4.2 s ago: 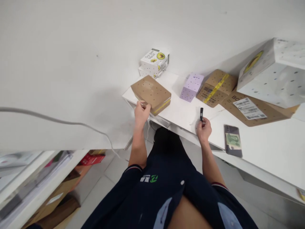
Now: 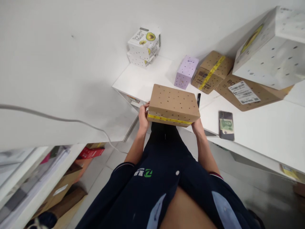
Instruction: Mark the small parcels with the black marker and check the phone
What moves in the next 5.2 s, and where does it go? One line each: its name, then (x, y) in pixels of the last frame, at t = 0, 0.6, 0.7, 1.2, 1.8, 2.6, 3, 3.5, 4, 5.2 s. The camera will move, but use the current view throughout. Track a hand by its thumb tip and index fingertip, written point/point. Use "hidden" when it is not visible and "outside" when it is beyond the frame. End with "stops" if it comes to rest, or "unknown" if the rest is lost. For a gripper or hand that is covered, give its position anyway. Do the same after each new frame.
brown dotted cardboard parcel with yellow tape: (173, 106) (164, 100) (164, 99) (165, 100) (164, 95) (166, 86) stops
black marker: (199, 101) (199, 101) (199, 101) (199, 101) (199, 101) (199, 101) (199, 101) (199, 103) (224, 93) (212, 76)
right hand: (193, 112)/(188, 109) (195, 110)/(182, 112) (189, 112)/(182, 113) (186, 114)/(181, 114) (178, 113)/(178, 110) (175, 113)/(173, 111) (186, 114)/(181, 116) (195, 108)/(198, 110) (211, 87)/(203, 89) (188, 80)/(185, 83)

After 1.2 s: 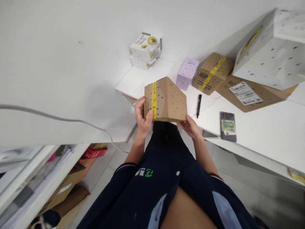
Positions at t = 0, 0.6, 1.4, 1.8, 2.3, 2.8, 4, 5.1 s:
brown dotted cardboard parcel with yellow tape: (165, 101) (164, 96) (166, 87) stops
black marker: (199, 106) (199, 106) (199, 106) (199, 106) (199, 103) (218, 92) (205, 75) (198, 101)
left hand: (151, 113)/(145, 100) (158, 108)/(160, 103) (180, 106)/(171, 93) (180, 102)/(172, 92) stops
right hand: (186, 115)/(182, 115) (179, 114)/(178, 111) (175, 114)/(174, 112) (187, 115)/(181, 117) (196, 109)/(199, 111) (210, 87)/(202, 90) (187, 81)/(184, 84) (198, 105)/(202, 108)

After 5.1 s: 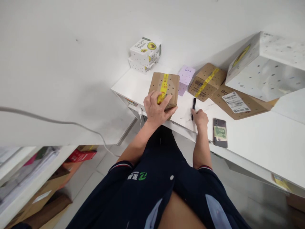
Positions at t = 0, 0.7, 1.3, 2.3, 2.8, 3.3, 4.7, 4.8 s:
brown dotted cardboard parcel with yellow tape: (164, 91) (164, 91) (164, 92) hidden hidden hidden (154, 93) (151, 93)
smartphone in a clear case: (220, 133) (219, 131) (206, 129) (180, 127) (179, 120) (179, 119) (218, 133) (218, 133)
right hand: (193, 111)/(196, 114) (211, 131)/(226, 130) (214, 129)/(200, 122) (196, 115)/(169, 116) (195, 111)/(171, 111) (194, 112)/(166, 109) (203, 125)/(208, 122) (186, 124)/(189, 118)

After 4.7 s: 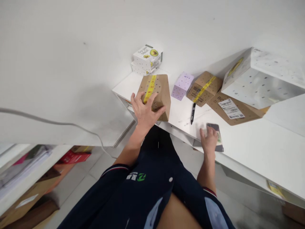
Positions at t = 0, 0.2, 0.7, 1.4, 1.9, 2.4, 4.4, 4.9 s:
brown dotted cardboard parcel with yellow tape: (155, 95) (152, 95) (181, 98) (220, 70) (214, 71) stops
white Super Meal avocado box: (147, 56) (147, 56) (147, 56) (147, 56) (147, 56) (147, 58) (163, 109) (164, 110)
left hand: (166, 107)/(156, 94) (157, 102)/(147, 91) (186, 94)/(178, 77) (203, 85)/(202, 73) (157, 66)/(155, 71) (147, 62)/(142, 65) (154, 120)/(150, 114) (154, 119)/(151, 114)
right hand: (201, 128)/(205, 126) (184, 127)/(187, 121) (189, 118)/(182, 114) (221, 90)/(214, 88) (175, 110)/(174, 109) (169, 116)/(168, 116) unknown

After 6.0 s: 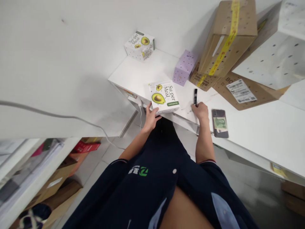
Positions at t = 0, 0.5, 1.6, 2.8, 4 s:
black marker: (195, 99) (212, 105) (192, 100) (190, 89) (177, 82)
white Super Meal avocado box: (163, 97) (165, 95) (166, 91) (165, 91) (160, 91)
left hand: (158, 108)/(152, 102) (158, 106)/(153, 100) (160, 104)/(153, 96) (162, 106)/(161, 95) (161, 102)/(157, 94)
right hand: (193, 105)/(195, 107) (199, 109)/(200, 110) (181, 92)/(182, 95) (174, 82)/(174, 85) (160, 83)/(163, 88)

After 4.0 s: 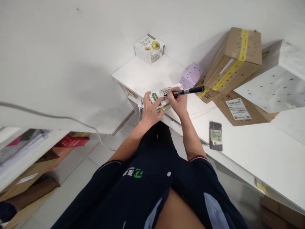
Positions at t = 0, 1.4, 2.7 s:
black marker: (184, 92) (188, 113) (193, 111)
smartphone in a clear case: (216, 136) (216, 136) (206, 133)
right hand: (167, 90)/(170, 95) (185, 115)/(188, 120) (207, 134)/(208, 128)

